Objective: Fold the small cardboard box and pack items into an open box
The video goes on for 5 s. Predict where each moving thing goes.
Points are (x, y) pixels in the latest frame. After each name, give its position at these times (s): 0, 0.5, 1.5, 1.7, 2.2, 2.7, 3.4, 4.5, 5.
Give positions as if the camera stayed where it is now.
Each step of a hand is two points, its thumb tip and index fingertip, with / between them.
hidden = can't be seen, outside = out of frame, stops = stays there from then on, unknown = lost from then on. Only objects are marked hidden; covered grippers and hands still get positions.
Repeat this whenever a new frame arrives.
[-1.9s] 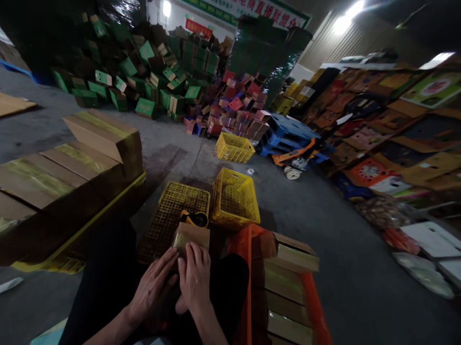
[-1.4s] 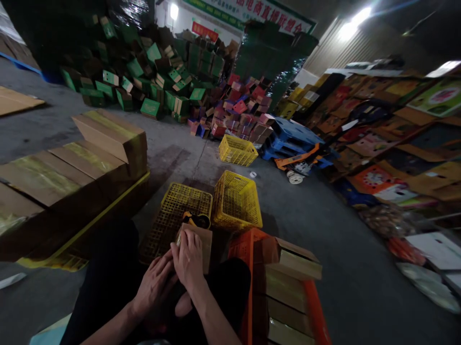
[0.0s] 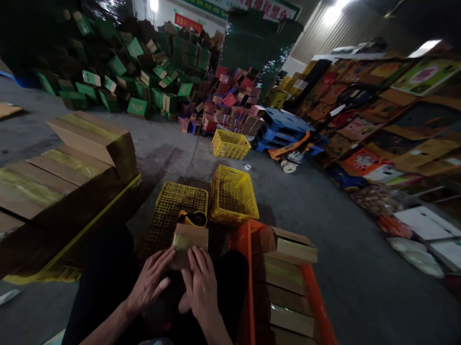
small taped brown cardboard box: (189, 245) (189, 246) (190, 247) (190, 247) (191, 247) (189, 246) (190, 245) (190, 247) (182, 254)
left hand: (169, 278)/(173, 253) (194, 274)/(200, 252) (193, 271)/(200, 252) (193, 271)/(200, 251) (193, 269)/(200, 251) (192, 270)/(199, 251) (194, 270)/(200, 250) (176, 262)/(170, 238) (188, 283)/(175, 250)
right hand: (186, 270)/(187, 249) (202, 270)/(201, 253) (215, 241)/(213, 232) (213, 238)/(208, 236) (219, 237)/(215, 239) (215, 234)/(212, 238) (210, 239)/(208, 232) (195, 251)/(202, 234) (200, 254)/(207, 239)

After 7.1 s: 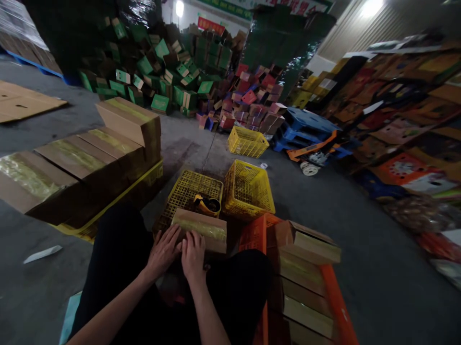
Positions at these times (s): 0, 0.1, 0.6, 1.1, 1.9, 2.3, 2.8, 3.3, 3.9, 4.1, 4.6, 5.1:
left hand: (179, 243)/(182, 229) (174, 242)/(180, 229) (174, 239)/(178, 227) (174, 239)/(178, 228) (190, 244)/(198, 232) (193, 242)/(198, 229) (188, 236)/(191, 224) (187, 234)/(192, 222) (185, 229)/(187, 216) (186, 230)/(183, 215) (182, 227)/(174, 213) (189, 240)/(197, 227)
right hand: (186, 240)/(186, 232) (177, 238)/(178, 229) (191, 240)/(193, 231) (217, 246)/(219, 239) (192, 241)/(198, 230) (204, 243)/(211, 231) (204, 238)/(212, 230) (191, 232)/(196, 220) (221, 236)/(227, 227) (223, 236)/(227, 228) (224, 235)/(228, 229) (186, 236)/(195, 222)

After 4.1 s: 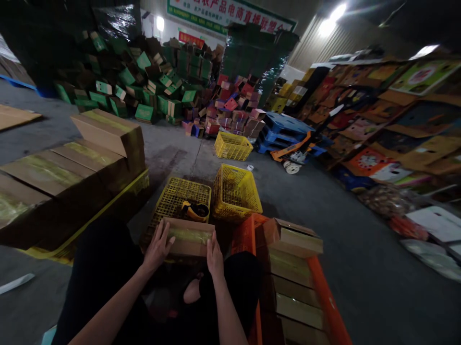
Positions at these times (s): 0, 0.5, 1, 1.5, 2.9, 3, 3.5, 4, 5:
left hand: (173, 238)/(170, 222) (169, 234)/(160, 221) (176, 248)/(184, 233) (172, 239)/(175, 225) (170, 237)/(172, 223) (170, 237)/(172, 222) (171, 238)/(169, 222) (175, 249)/(183, 234) (163, 238)/(158, 227)
right hand: (211, 240)/(215, 231) (211, 239)/(215, 232) (173, 244)/(182, 228) (200, 242)/(210, 230) (205, 239)/(211, 229) (207, 239)/(212, 230) (205, 240)/(214, 231) (174, 245)/(184, 231) (214, 238)/(214, 234)

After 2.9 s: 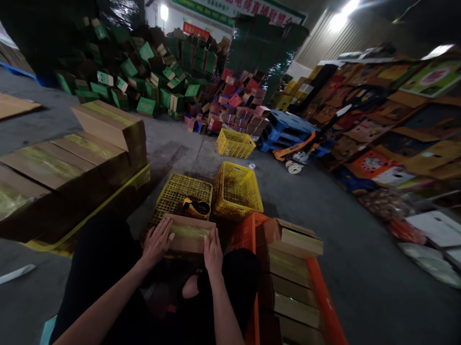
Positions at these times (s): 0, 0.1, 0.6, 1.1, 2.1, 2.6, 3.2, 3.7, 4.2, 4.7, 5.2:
small taped brown cardboard box: (188, 235) (189, 235) (188, 236) (188, 236) (187, 235) (178, 225) (178, 224) (196, 230) (196, 234) (197, 228) (196, 224)
left hand: (171, 234)/(174, 220) (171, 234)/(173, 220) (172, 235)/(171, 219) (176, 246)/(184, 232) (164, 236)/(159, 223) (165, 222)/(158, 205) (187, 236)/(187, 210) (208, 247)/(216, 226) (215, 248)/(215, 229) (187, 240)/(195, 227) (186, 238)/(193, 227)
right hand: (206, 238)/(212, 228) (208, 237)/(214, 228) (206, 239)/(216, 230) (175, 243)/(185, 229) (215, 237)/(214, 233) unknown

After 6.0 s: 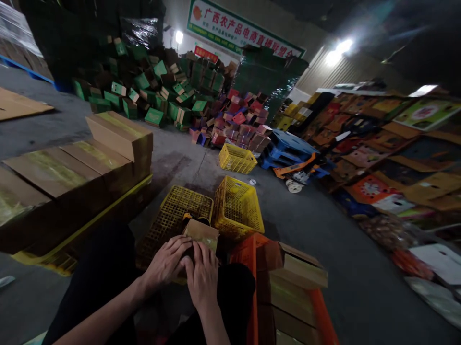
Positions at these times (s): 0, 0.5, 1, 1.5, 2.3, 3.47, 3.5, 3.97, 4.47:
small taped brown cardboard box: (198, 245) (198, 247) (198, 248) (200, 249) (199, 253) (198, 256) (198, 256) (197, 252) (198, 256)
left hand: (186, 259)/(194, 244) (190, 247)/(196, 236) (192, 245)/(196, 237) (202, 252)/(209, 236) (202, 252)/(202, 230) (199, 258)/(202, 237) (198, 258)/(202, 237) (193, 251)/(199, 233) (191, 268)/(194, 243)
right hand: (188, 258)/(192, 241) (192, 253)/(196, 237) (206, 248)/(208, 234) (210, 248)/(211, 234) (213, 249)/(217, 235) (204, 265)/(211, 248) (204, 263)/(211, 246) (196, 251)/(202, 235) (201, 260)/(207, 243)

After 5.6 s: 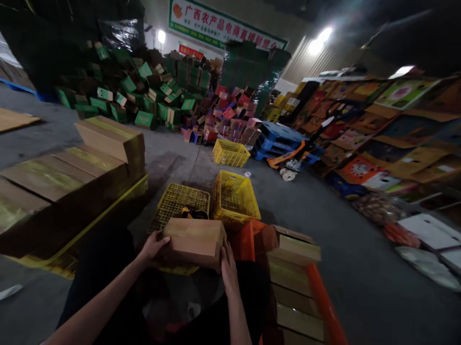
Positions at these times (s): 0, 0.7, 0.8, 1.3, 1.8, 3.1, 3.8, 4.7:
small taped brown cardboard box: (193, 242) (178, 238) (177, 236) stops
left hand: (167, 236)/(162, 232) (153, 241)/(150, 227) (155, 241)/(152, 226) (167, 244)/(159, 227) (178, 244)/(183, 231) (161, 239)/(162, 224) (162, 238)/(165, 225) (174, 237)/(180, 225)
right hand: (223, 248)/(223, 240) (203, 235)/(203, 232) (203, 233)/(205, 230) (188, 241)/(200, 232) (188, 242)/(195, 232) (172, 242)/(181, 231) (180, 238)/(184, 229) (173, 235)/(178, 225)

